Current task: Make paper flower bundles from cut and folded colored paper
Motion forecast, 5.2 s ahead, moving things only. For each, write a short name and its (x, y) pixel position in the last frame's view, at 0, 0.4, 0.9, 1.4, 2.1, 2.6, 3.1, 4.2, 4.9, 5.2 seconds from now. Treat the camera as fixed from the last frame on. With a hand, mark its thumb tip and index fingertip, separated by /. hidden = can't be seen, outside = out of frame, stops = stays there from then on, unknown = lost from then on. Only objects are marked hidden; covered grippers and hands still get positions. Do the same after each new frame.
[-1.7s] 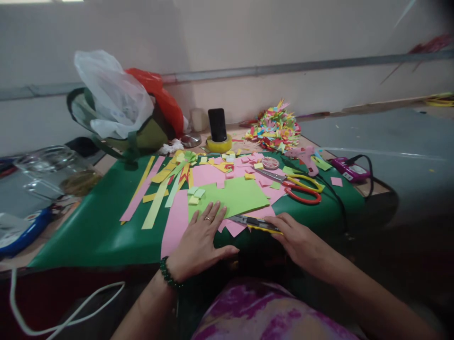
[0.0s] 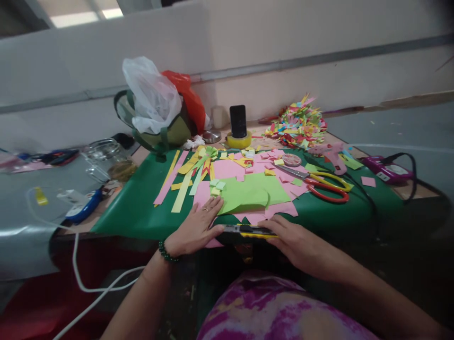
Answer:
yellow and black utility knife: (252, 231) (310, 178) (323, 173) (311, 176) stops
long green paper strip: (250, 203) (252, 197) (262, 190) (264, 190) (228, 155) (226, 148) (231, 153) (238, 148) stops
left hand: (225, 224)/(225, 200) (221, 207)/(221, 199) (230, 207)/(226, 206) (230, 212)/(224, 213) (232, 145)/(234, 144) (227, 148)/(229, 145) (240, 147)/(235, 156) (248, 150)/(241, 160) stops
right hand: (274, 236)/(258, 230) (329, 187)/(317, 177) (308, 183)/(301, 183) (249, 207)/(248, 211) (241, 139)/(231, 132) (226, 154)/(232, 163) (230, 156)/(237, 162) (238, 137)/(240, 145) stops

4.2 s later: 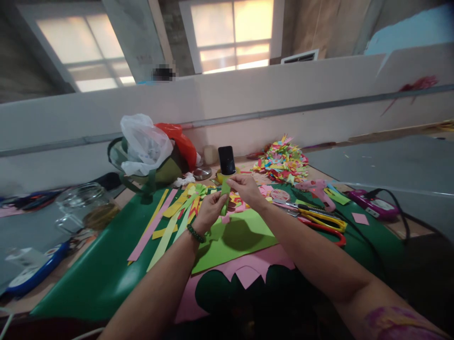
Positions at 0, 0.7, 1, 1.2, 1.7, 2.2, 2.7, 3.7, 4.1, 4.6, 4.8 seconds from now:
long green paper strip: (225, 191) (223, 190) (223, 190) (224, 199) (215, 190) (214, 191) stops
left hand: (234, 193)/(229, 202) (232, 192)/(226, 202) (232, 192)/(228, 202) (231, 194)/(228, 203) (219, 186)/(216, 191) (218, 185)/(216, 188) (213, 183)/(210, 186) (202, 180)/(199, 186) (201, 181)/(198, 186) (201, 180)/(198, 187) (201, 179)/(200, 183)
right hand: (224, 181)/(227, 187) (223, 181)/(224, 184) (226, 180)/(224, 185) (225, 182)/(224, 187) (216, 208)/(215, 195) (213, 198)/(223, 204) (216, 205)/(219, 208) (215, 204)/(220, 207) (214, 206)/(221, 208) (214, 205)/(222, 208) (219, 201)/(227, 205)

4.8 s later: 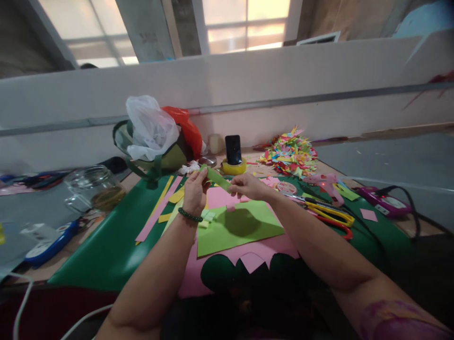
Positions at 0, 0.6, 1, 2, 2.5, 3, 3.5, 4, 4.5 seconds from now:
long green paper strip: (218, 179) (235, 197) (233, 189) (233, 178) (229, 180) (227, 184) (175, 166) (186, 167) (194, 172)
short yellow paper strip: hidden hidden hidden hidden hidden hidden hidden (235, 189) (235, 167)
left hand: (208, 165)/(206, 170) (237, 193)/(235, 204) (238, 189)/(232, 199) (236, 184)/(235, 191) (226, 181)/(233, 185) (210, 171)/(217, 164) (181, 167)/(186, 165) (191, 170)/(195, 167) (199, 172)/(203, 165)
right hand: (226, 189)/(233, 193) (241, 196)/(245, 200) (236, 187)/(242, 192) (234, 172)/(235, 164) (234, 168)/(230, 171) (231, 174)/(228, 173) (245, 181)/(236, 183) (234, 195)/(237, 192) (241, 172)/(240, 175)

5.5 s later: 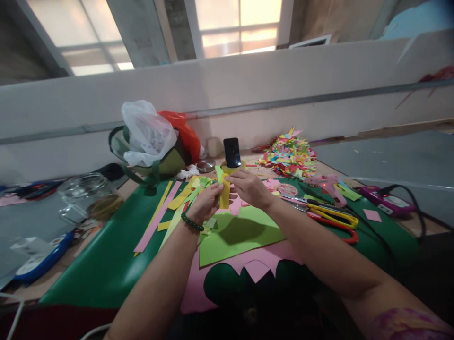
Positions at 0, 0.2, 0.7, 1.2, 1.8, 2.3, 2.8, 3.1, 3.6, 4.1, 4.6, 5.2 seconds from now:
long green paper strip: (219, 177) (219, 186) (210, 178) (210, 177) (209, 185) (196, 179) (201, 181) (207, 182) (209, 181) (210, 184) (211, 180) (223, 187)
left hand: (226, 183)/(229, 184) (231, 186)/(230, 187) (222, 186)/(222, 171) (226, 187)/(225, 176) (213, 178)/(216, 176) (199, 175)/(202, 173) (202, 175)/(207, 173) (210, 175)/(214, 176) (213, 176)/(217, 179) (213, 175)/(217, 179) (215, 181)/(217, 179) (230, 195)/(230, 186)
right hand: (231, 181)/(221, 182) (233, 181)/(223, 179) (227, 192)/(220, 198) (226, 186)/(220, 177) (226, 184)/(222, 185) (239, 182)/(234, 183) (275, 172)/(271, 173) (276, 184)/(275, 178) (269, 169)/(269, 167) (271, 172)/(272, 167) (276, 202)/(273, 197) (288, 208)/(281, 206)

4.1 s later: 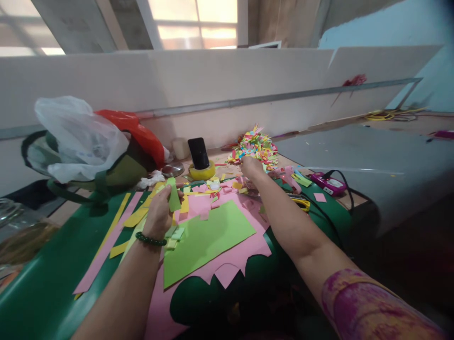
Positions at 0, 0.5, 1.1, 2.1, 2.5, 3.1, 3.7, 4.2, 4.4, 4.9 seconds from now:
long green paper strip: (172, 193) (174, 188) (187, 194) (186, 187) (188, 187) (188, 187) (197, 181) (174, 196) (174, 203) (209, 241)
left hand: (174, 183)/(181, 185) (178, 188)/(181, 187) (195, 202)/(195, 192) (192, 207)/(186, 193) (198, 203)/(193, 191) (197, 206)/(196, 186) (198, 211)/(201, 180) (198, 206)/(199, 183) (201, 207)/(197, 179) (205, 210)/(196, 179)
right hand: (238, 171)/(239, 166) (244, 200)/(241, 196) (254, 205)/(248, 204) (197, 196)/(198, 195) (198, 196)/(197, 197) (197, 193)/(199, 194) (196, 204)/(200, 201) (200, 203)/(197, 205) (199, 201)/(197, 207) (198, 207)/(199, 204)

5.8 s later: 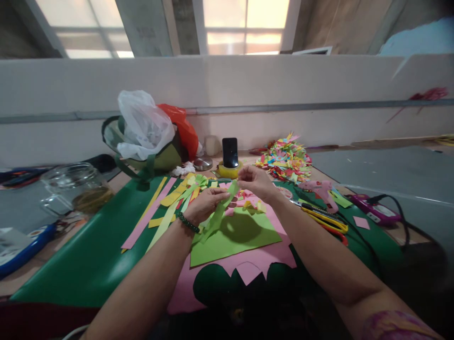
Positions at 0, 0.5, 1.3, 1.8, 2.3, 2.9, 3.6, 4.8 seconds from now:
long green paper strip: (220, 210) (219, 209) (214, 212) (216, 194) (214, 201) (214, 203) (224, 191) (229, 184)
left hand: (236, 195)/(233, 196) (232, 196)/(231, 197) (230, 193)/(223, 194) (224, 184)/(222, 184) (231, 185)/(227, 189) (230, 185)/(225, 192) (236, 190)/(233, 196) (232, 191)/(231, 190)
right hand: (236, 184)/(239, 176) (236, 185)/(237, 177) (240, 187)/(234, 174) (235, 191)/(234, 191) (226, 184)/(223, 182) (225, 186)/(222, 186) (232, 184)/(233, 184) (233, 183)/(236, 175)

